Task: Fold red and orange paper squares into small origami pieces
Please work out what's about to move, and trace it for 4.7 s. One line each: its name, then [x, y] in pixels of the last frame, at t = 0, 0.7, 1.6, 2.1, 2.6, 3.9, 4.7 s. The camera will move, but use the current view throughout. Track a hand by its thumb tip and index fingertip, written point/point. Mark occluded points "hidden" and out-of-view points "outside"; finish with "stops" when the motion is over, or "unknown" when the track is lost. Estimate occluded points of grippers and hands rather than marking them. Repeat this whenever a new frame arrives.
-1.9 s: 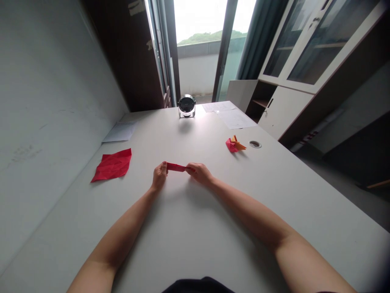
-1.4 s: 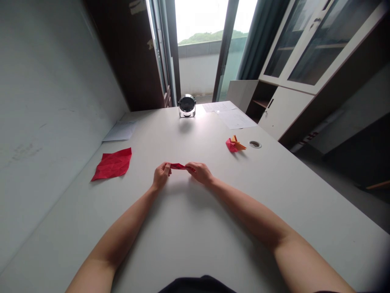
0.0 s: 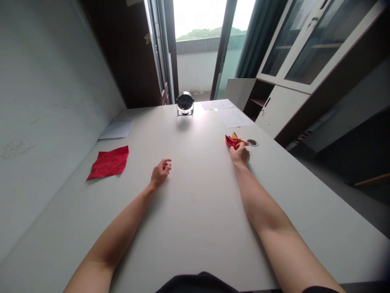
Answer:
creased red paper square: [109, 163] [108, 163] [176, 155] [183, 161] [185, 163] [178, 165] [181, 165]
left hand: [170, 165]/[172, 162] [131, 162]/[128, 159] [172, 172]/[174, 165] [178, 179]/[183, 172] [180, 181]/[185, 173] [177, 173]/[179, 168] [175, 175]/[180, 168]
right hand: [232, 147]/[235, 148] [232, 144]/[233, 145] [207, 152]/[206, 152] [200, 154]/[200, 146] [199, 154]/[196, 155] [186, 172]/[182, 164] [192, 162]/[188, 154]

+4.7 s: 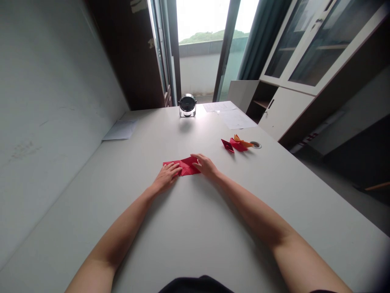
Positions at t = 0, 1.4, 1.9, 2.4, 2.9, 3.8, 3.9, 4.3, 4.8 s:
left hand: [177, 176]/[183, 169] [181, 175]/[184, 173] [181, 178]/[183, 167] [181, 177]/[182, 167] [178, 174]/[179, 166] [167, 171]/[174, 167] [167, 171]/[174, 168] [173, 172]/[176, 169] [175, 168]/[178, 168]
right hand: [194, 164]/[190, 155] [190, 172]/[188, 174] [188, 173]/[186, 173] [190, 169]/[192, 172] [195, 164]/[199, 168] [184, 181]/[179, 171] [188, 175]/[182, 170] [182, 182]/[178, 165] unknown

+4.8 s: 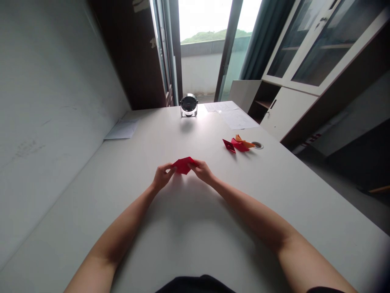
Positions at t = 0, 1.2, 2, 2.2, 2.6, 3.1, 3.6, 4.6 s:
creased red paper square: [183, 165] [182, 195] [183, 183] [189, 173] [188, 169] [182, 168] stops
left hand: [176, 168]/[179, 168] [178, 167]/[179, 170] [175, 167]/[178, 169] [179, 172]/[183, 173] [184, 180]/[189, 171] [182, 178]/[183, 165] [181, 174]/[179, 162] [175, 169]/[180, 166]

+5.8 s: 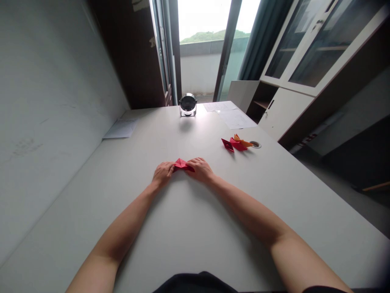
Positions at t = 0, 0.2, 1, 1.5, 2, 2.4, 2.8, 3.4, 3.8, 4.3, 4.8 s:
left hand: [173, 166]/[178, 165] [173, 167]/[178, 165] [177, 170]/[178, 165] [175, 169]/[178, 167] [174, 168]/[178, 167] [174, 166]/[179, 167] [177, 168]/[179, 169] [176, 168]/[174, 157] [172, 166]/[165, 153] [179, 167]/[175, 156] [179, 171]/[179, 157]
right hand: [186, 171]/[186, 167] [186, 171]/[186, 167] [187, 170]/[186, 167] [186, 171]/[186, 167] [186, 171]/[186, 167] [185, 171]/[186, 167] [187, 168]/[188, 168] [188, 164]/[189, 166] stops

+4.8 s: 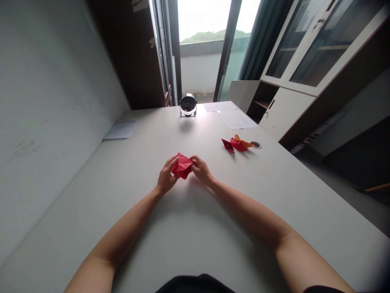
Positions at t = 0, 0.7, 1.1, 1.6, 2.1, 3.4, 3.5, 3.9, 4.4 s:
creased red paper square: [182, 166] [183, 165] [183, 165] [181, 172] [179, 174] [182, 178] [183, 178] stops
left hand: [179, 172]/[180, 158] [179, 169]/[175, 157] [179, 169]/[179, 163] [176, 166]/[179, 166] [173, 163]/[174, 168] [177, 166]/[179, 173] stops
right hand: [190, 165]/[189, 163] [191, 163]/[191, 161] [193, 158]/[190, 161] [187, 164]/[187, 168] [189, 162]/[186, 165] [184, 169]/[189, 172] [184, 170]/[189, 172] [185, 168]/[186, 166] [186, 165]/[191, 170]

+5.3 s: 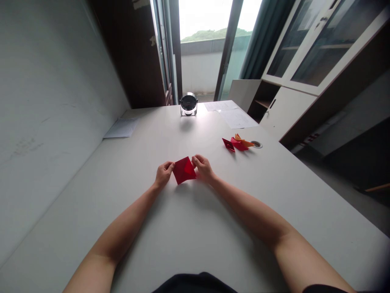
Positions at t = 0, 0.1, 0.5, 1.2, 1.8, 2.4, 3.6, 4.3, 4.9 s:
creased red paper square: [184, 170] [183, 166] [181, 157] [184, 165] stops
right hand: [193, 157]/[194, 164] [194, 156]/[195, 163] [189, 162]/[187, 160] [186, 167]/[180, 165] [188, 167]/[182, 165] [187, 167]/[184, 167] [186, 168]/[181, 166] [184, 171]/[180, 167] [184, 171]/[181, 164]

